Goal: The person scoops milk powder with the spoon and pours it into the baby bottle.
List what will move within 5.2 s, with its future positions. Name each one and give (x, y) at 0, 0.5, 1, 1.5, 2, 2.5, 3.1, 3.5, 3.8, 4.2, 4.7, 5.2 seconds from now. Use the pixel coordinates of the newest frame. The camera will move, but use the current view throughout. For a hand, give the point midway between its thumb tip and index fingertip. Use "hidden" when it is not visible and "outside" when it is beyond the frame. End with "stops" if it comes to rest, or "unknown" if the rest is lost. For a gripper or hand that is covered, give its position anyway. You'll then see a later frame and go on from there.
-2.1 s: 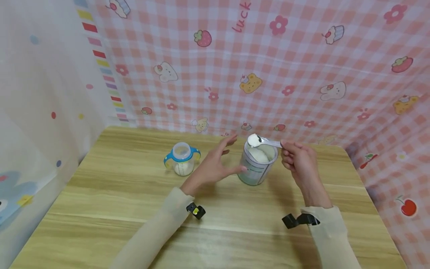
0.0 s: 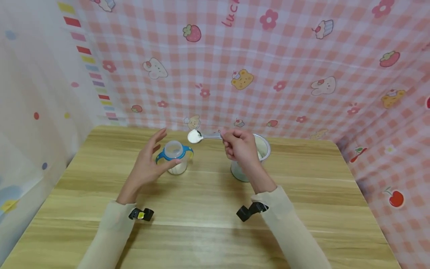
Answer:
metal measuring spoon: (206, 136) (196, 139) (188, 141) (184, 143) (183, 145) (182, 147) (181, 148) (180, 150) (181, 151) (180, 151) (181, 150) (183, 148)
left hand: (174, 145) (170, 148) (173, 153) stops
right hand: (222, 136) (210, 138) (201, 139) (196, 142) (194, 143) (190, 145) (187, 151) (188, 155) (190, 157) (191, 158) (189, 155) (190, 151)

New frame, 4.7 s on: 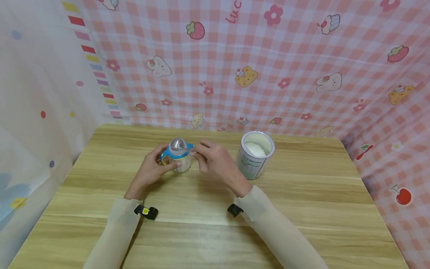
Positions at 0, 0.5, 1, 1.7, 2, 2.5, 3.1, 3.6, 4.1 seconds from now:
metal measuring spoon: (185, 148) (187, 146) (189, 144) (198, 138) (206, 134) (223, 129) (246, 128) (260, 133) (266, 139)
left hand: (179, 153) (179, 153) (179, 153) (174, 146) (174, 140) (182, 135) (195, 135) (210, 138) (225, 147)
right hand: (193, 153) (194, 149) (199, 143) (209, 139) (217, 136) (234, 131) (257, 130) (269, 134) (273, 139)

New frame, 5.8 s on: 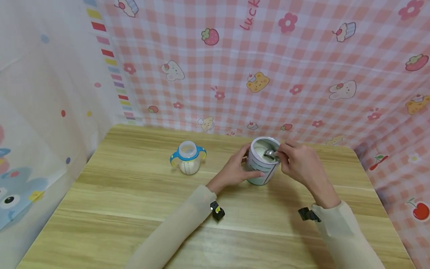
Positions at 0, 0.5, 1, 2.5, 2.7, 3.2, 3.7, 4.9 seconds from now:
right hand: (276, 154) (278, 157) (273, 158) (277, 150) (280, 150) (285, 149) stops

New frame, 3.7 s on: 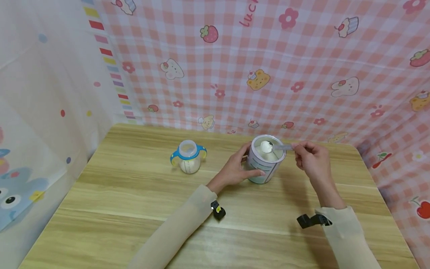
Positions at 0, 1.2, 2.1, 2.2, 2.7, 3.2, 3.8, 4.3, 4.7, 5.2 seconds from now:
metal measuring spoon: (279, 147) (278, 149) (277, 146) (277, 145) (274, 142) (267, 139) (253, 136) (242, 135) (231, 135) (218, 136)
left hand: (257, 155) (257, 155) (258, 155) (257, 155) (252, 148) (242, 141) (220, 135) (204, 136) (194, 138) (189, 144)
right hand: (288, 146) (288, 147) (287, 146) (287, 146) (285, 143) (279, 140) (267, 139) (256, 137) (246, 136) (232, 137)

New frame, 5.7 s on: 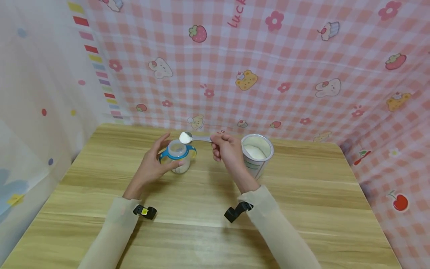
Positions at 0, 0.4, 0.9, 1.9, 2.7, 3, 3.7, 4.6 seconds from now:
metal measuring spoon: (197, 138) (191, 141) (188, 144) (186, 146) (184, 149) (184, 149) (183, 151) (187, 147)
right hand: (210, 137) (203, 141) (200, 143) (194, 146) (190, 153) (192, 155) (193, 158) (195, 150)

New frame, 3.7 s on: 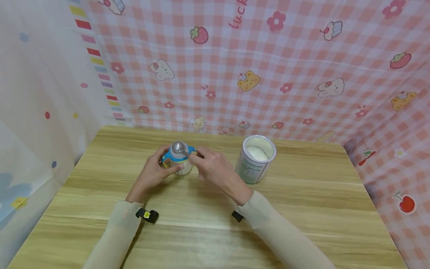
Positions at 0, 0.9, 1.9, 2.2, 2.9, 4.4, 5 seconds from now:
metal measuring spoon: (185, 152) (189, 149) (195, 145) (200, 141) (218, 135) (264, 136) (268, 144)
left hand: (181, 156) (181, 156) (181, 156) (178, 151) (183, 139) (221, 146) (232, 152)
right hand: (195, 159) (197, 151) (206, 145) (212, 143) (231, 137) (273, 137) (275, 143)

